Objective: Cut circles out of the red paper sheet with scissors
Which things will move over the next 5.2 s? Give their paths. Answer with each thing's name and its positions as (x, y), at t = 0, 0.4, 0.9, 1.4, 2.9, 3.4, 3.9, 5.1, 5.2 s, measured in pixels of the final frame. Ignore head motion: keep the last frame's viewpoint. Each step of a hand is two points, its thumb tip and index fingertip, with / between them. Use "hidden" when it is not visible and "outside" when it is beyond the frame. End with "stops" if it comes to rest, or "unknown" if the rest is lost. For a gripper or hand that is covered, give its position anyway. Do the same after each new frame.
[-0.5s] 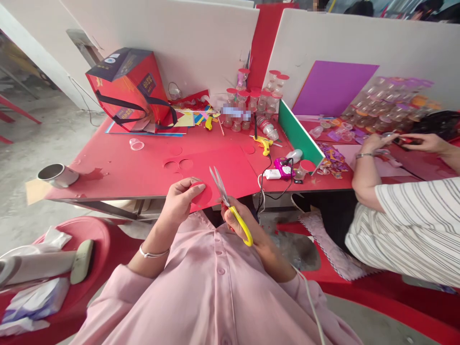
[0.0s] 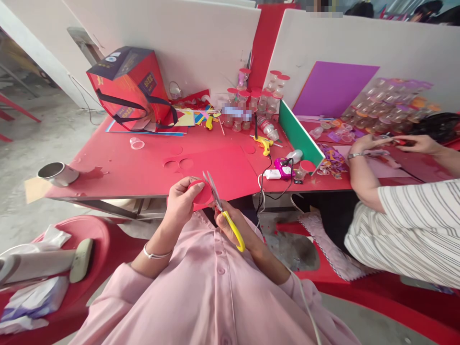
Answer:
scissors with yellow and red handles: (221, 208) (221, 208) (219, 208) (221, 206) (220, 206) (236, 190) (241, 187) (219, 207) (219, 207)
red paper circle: (202, 194) (201, 193) (200, 193) (202, 192) (203, 193) (211, 195) (214, 195) (200, 197) (200, 198)
left hand: (205, 183)/(201, 189) (205, 184)/(202, 190) (204, 185)/(201, 189) (206, 184)/(202, 189) (205, 184)/(202, 189) (213, 188)/(211, 191) (217, 198)/(216, 186) (201, 189)/(195, 194) (201, 190)/(194, 195)
right hand: (217, 214)/(210, 212) (216, 213)/(209, 212) (210, 215)/(209, 211) (214, 212)/(210, 212) (212, 211)/(209, 212) (216, 195)/(223, 183) (221, 193)/(226, 182) (214, 215)/(209, 212) (215, 215)/(208, 212)

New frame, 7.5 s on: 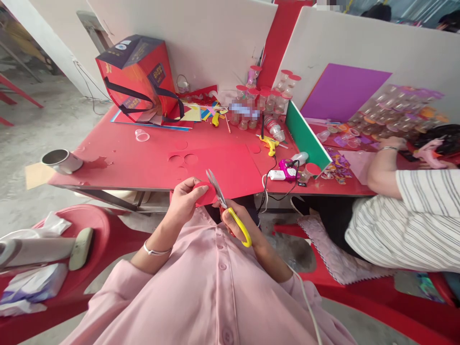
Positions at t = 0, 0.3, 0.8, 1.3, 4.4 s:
scissors with yellow and red handles: (225, 205) (239, 189) (234, 195) (228, 203) hidden
red paper circle: (206, 194) (215, 197) (211, 191) (209, 192) (218, 194)
left hand: (210, 186)/(201, 192) (219, 189)/(210, 193) (214, 186)/(206, 188) (213, 190)/(208, 192) (222, 196)/(222, 183)
right hand: (220, 211)/(215, 213) (217, 197)/(225, 185) (222, 200)/(220, 192) (227, 211)/(213, 206) unknown

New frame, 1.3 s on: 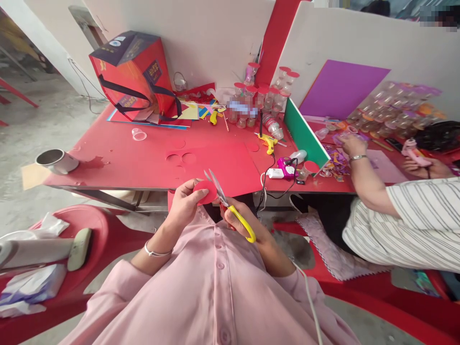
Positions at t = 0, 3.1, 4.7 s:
red paper circle: (206, 192) (216, 193) (208, 188)
left hand: (211, 189)/(206, 191) (220, 195)/(220, 183) (211, 185)/(204, 188)

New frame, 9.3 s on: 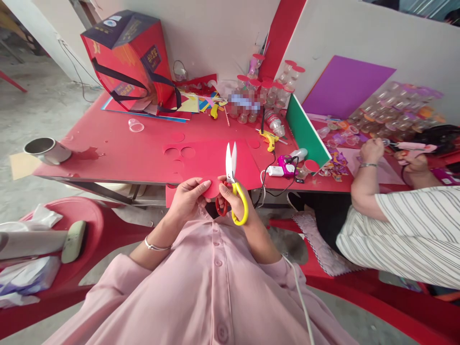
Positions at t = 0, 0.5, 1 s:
scissors with yellow and red handles: (232, 184) (226, 195) (228, 196)
red paper circle: (211, 187) (206, 183) (202, 182)
left hand: (213, 182)/(207, 187) (208, 180)/(198, 182) (206, 178)/(196, 182)
right hand: (218, 183)/(218, 180) (220, 199)/(213, 196) (224, 203)/(216, 194)

